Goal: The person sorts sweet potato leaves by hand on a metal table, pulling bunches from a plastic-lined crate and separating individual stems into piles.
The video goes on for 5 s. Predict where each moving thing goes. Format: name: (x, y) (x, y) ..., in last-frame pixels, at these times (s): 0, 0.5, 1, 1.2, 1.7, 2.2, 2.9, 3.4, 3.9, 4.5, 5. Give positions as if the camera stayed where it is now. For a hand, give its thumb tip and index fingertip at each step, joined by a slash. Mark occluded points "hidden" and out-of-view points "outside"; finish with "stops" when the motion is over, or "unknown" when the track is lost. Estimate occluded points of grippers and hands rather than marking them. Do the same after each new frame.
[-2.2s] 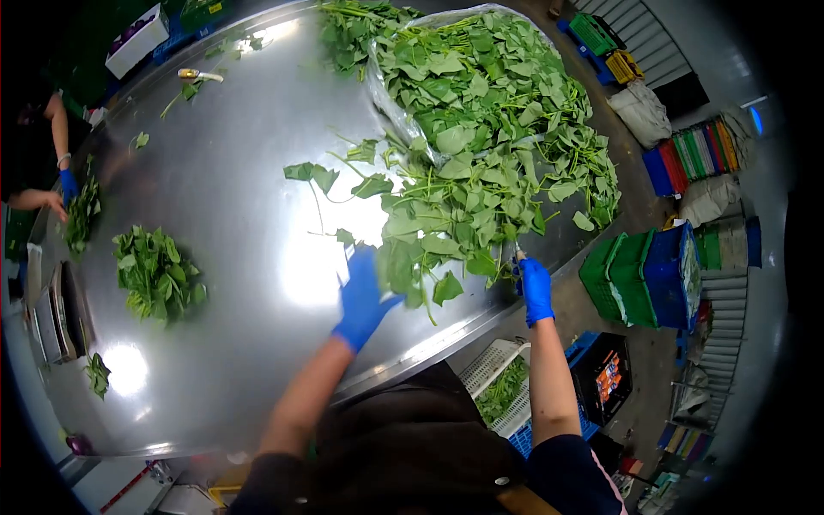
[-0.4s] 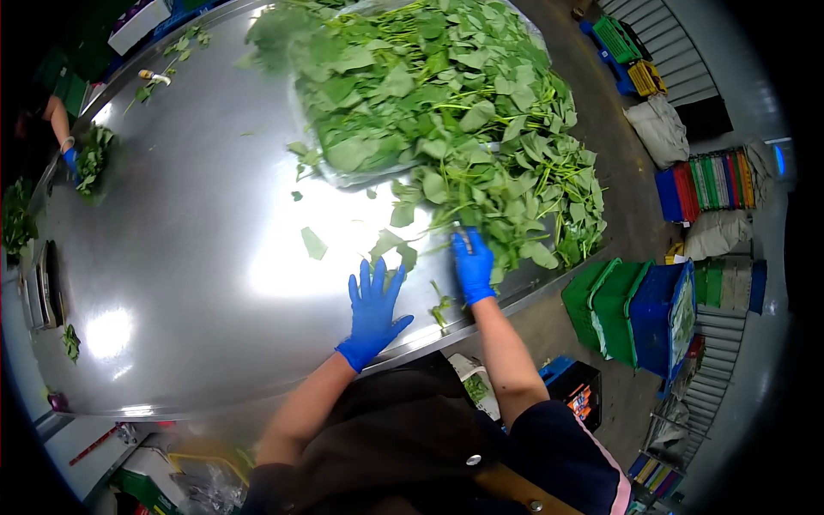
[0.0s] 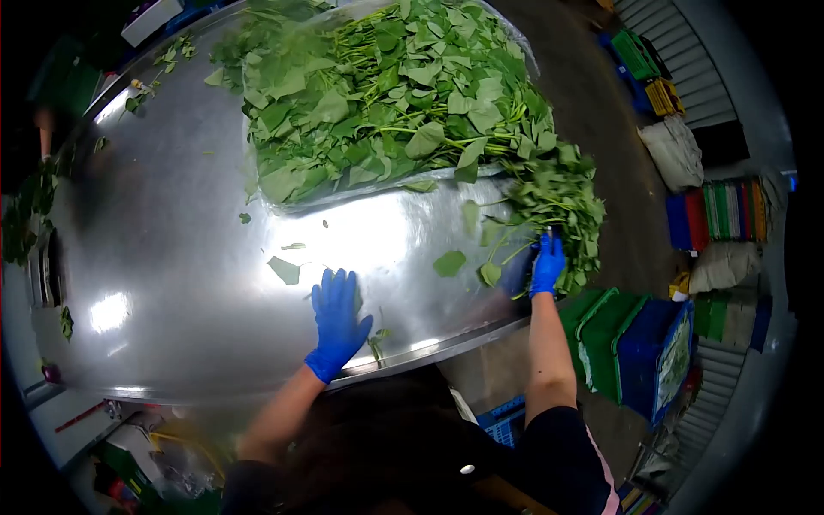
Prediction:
curved knife with wooden handle: (550, 233) (552, 249) (529, 256) (518, 258) (492, 265) stops
heap of loose leaf scraps: (556, 206) (567, 190) hidden hidden hidden hidden hidden hidden hidden hidden hidden
large bunch of sweet potato leaves: (290, 116) (290, 116) (290, 116) (290, 116) (284, 91) (240, 102) (238, 132) (246, 133) (244, 136) (170, 179) (180, 293)
left hand: (367, 318)/(353, 278) (361, 267)/(332, 224) (261, 78)/(238, 60) (285, 44)/(270, 43) (278, 40)/(276, 44) (217, 77)/(236, 72) (198, 103)/(216, 90) (195, 113)/(211, 102) (189, 113)/(208, 99) (139, 199)/(145, 175) (159, 337)/(138, 289)
right hand: (544, 236)/(548, 229) (565, 232)/(556, 227) (421, 172)/(425, 141) (339, 81)/(357, 52) (284, 68)/(307, 38) (242, 75)/(256, 50) (269, 82)/(292, 58) (276, 76)/(283, 55) (268, 105)/(291, 68) (155, 223)/(146, 172) (196, 356)/(188, 330)

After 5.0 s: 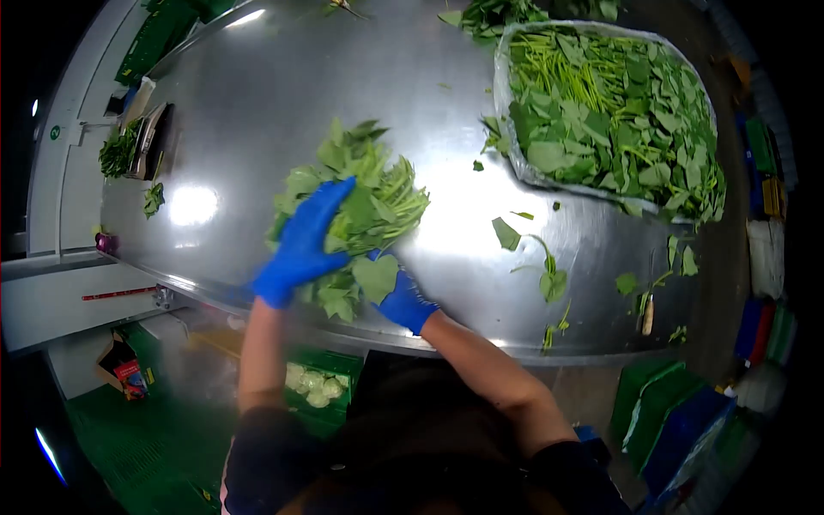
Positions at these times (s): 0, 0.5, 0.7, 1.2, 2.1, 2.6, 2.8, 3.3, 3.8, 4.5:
curved knife with wooden handle: (650, 297) (650, 297) (649, 302) (536, 253) (407, 224) (433, 245) (440, 252) (507, 288) (474, 293) (474, 293)
large bunch of sweet potato leaves: (350, 212) (383, 226) (382, 228) (348, 227) (330, 218) (338, 220) (342, 224) (340, 233) (308, 246) (309, 241)
left hand: (350, 254)/(350, 187) (378, 271)/(357, 203) (386, 258)/(354, 189) (411, 254)/(363, 186) (391, 244)/(372, 194) (399, 239)/(376, 193) (401, 237)/(377, 193) (407, 240)/(373, 195) (304, 183)/(310, 165) (344, 254)/(325, 208)
right hand: (362, 288)/(362, 256) (629, 296)/(632, 288) (644, 315)/(653, 309) (542, 280)/(541, 260) (416, 242)/(427, 237) (438, 258)/(447, 252) (446, 265)/(455, 259) (511, 291)/(517, 279) (435, 298)/(441, 278) (323, 185)/(346, 144)

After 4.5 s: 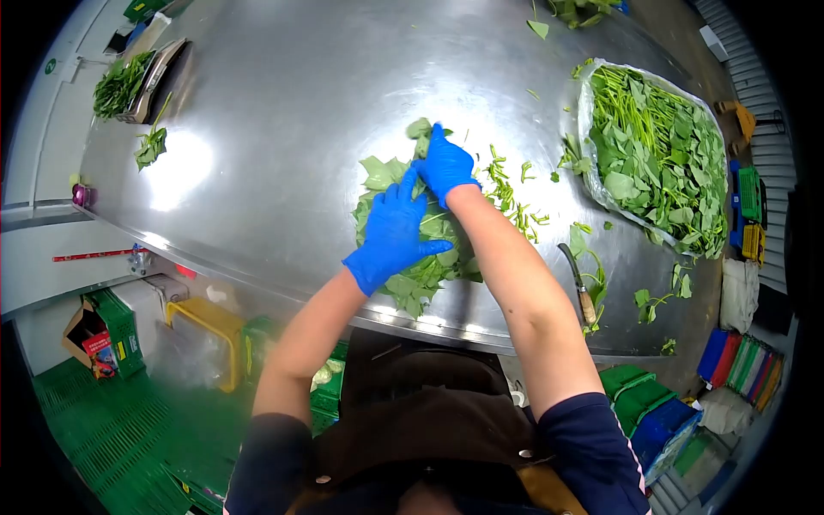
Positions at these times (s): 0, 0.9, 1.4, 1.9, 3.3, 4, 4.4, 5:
large bunch of sweet potato leaves: (412, 225) (441, 230) (445, 236) (434, 230) (446, 212) (448, 252) (469, 236) (499, 252)
small handful of leafy stems: (427, 136) (580, 244) (629, 292) stops
left hand: (448, 244)/(428, 190) (447, 243)/(429, 188) (454, 190)/(448, 148) (443, 264)/(452, 185) (425, 202)/(438, 171) (388, 208)/(395, 214) (442, 262)/(435, 236) (464, 279)/(472, 271)
right hand: (413, 162)/(443, 124) (616, 240)/(613, 228) (581, 271)/(591, 257) (455, 263)/(458, 254) (445, 236)/(454, 217) (496, 288)/(491, 274) (465, 290)/(488, 255) (519, 299)/(519, 282)

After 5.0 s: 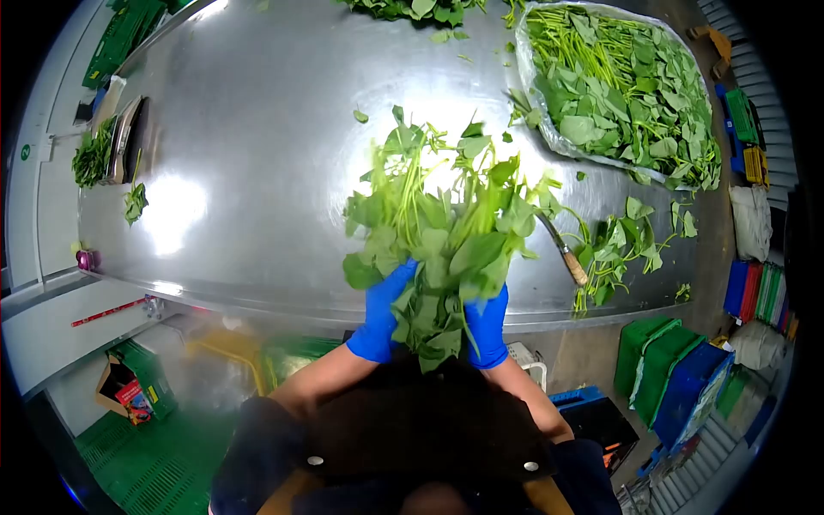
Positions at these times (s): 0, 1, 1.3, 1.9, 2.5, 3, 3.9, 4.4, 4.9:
large bunch of sweet potato leaves: (440, 232) (425, 199) (416, 157) (363, 176) stops
bouquet of aligned leafy stems: hidden hidden hidden hidden (477, 128) (461, 175) (285, 184) (286, 177) (406, 151)
left hand: (410, 266)/(422, 256) (407, 211)/(427, 208) (373, 210)/(374, 192) (242, 227)/(238, 188) (404, 218)/(408, 196) (454, 224)/(473, 224) (294, 215)/(311, 220) (322, 206)/(343, 201) (441, 198)/(444, 186)
right hand: (467, 278)/(468, 259) (453, 211)/(444, 205) (456, 219)/(465, 185) (495, 231)/(500, 211) (464, 201)/(455, 206) (480, 257)/(467, 253) (398, 218)/(409, 230) (428, 219)/(429, 231) (453, 258)/(464, 254)

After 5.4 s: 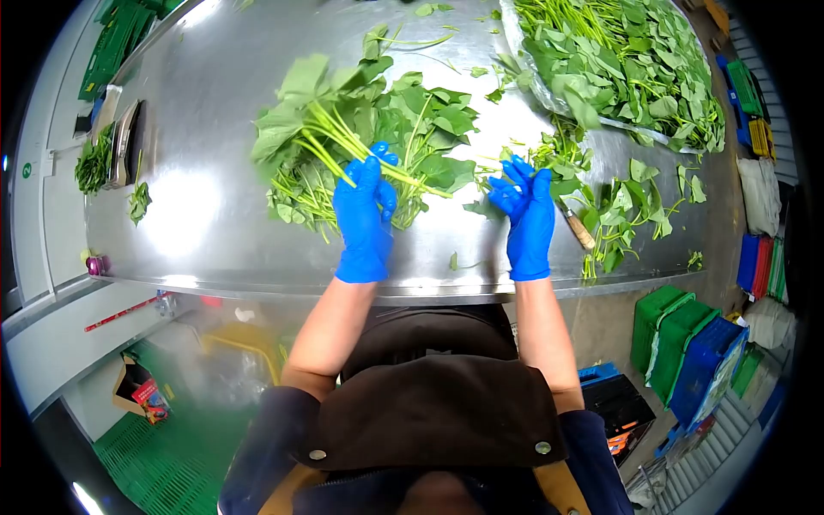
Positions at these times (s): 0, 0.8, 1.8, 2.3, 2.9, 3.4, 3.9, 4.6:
bouquet of aligned leafy stems: (328, 131) (234, 161) (318, 142) (332, 156) (347, 158) (283, 163) (346, 134) (361, 135)
left hand: (373, 163)/(384, 152) (258, 178)/(269, 171) (352, 175)/(367, 166) (372, 201)/(388, 191) (400, 199)/(393, 196) (330, 170)/(328, 181) (385, 179)/(390, 173) (411, 191)/(407, 173)
right hand: (540, 173)/(518, 157) (454, 195)/(452, 204) (522, 193)/(510, 186) (450, 239)/(432, 239) (421, 227)/(411, 221) (514, 183)/(469, 180) (419, 205)/(395, 233) (417, 213)/(429, 207)

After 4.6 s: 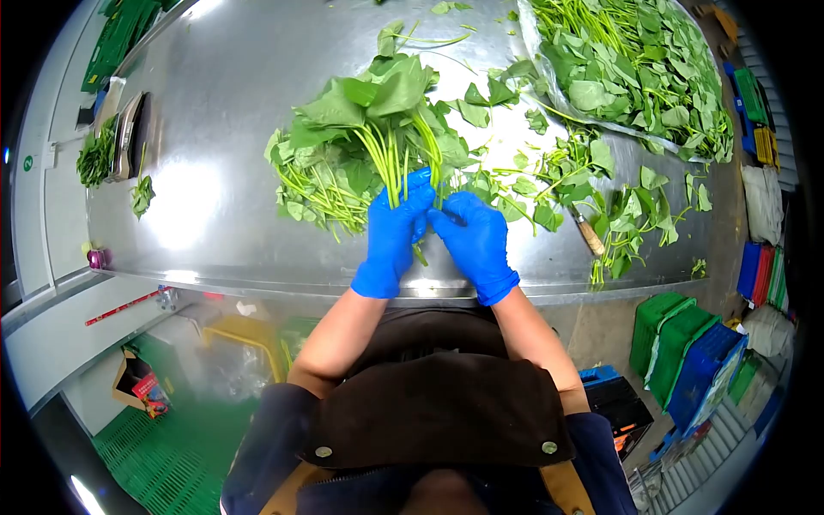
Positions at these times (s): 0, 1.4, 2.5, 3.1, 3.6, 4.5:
bouquet of aligned leafy stems: (380, 135) (309, 158) (366, 131) (382, 131) (354, 139) (311, 164)
left hand: (430, 194)/(426, 176) (334, 179)/(345, 158) (431, 182)/(428, 166) (429, 157)/(434, 164) (406, 165)/(413, 175) (344, 187)/(361, 180)
right hand: (435, 217)/(447, 211) (491, 233)/(480, 234) (512, 219)/(501, 209) (562, 204)/(546, 189) (517, 192)/(505, 181) (427, 234)/(423, 211)

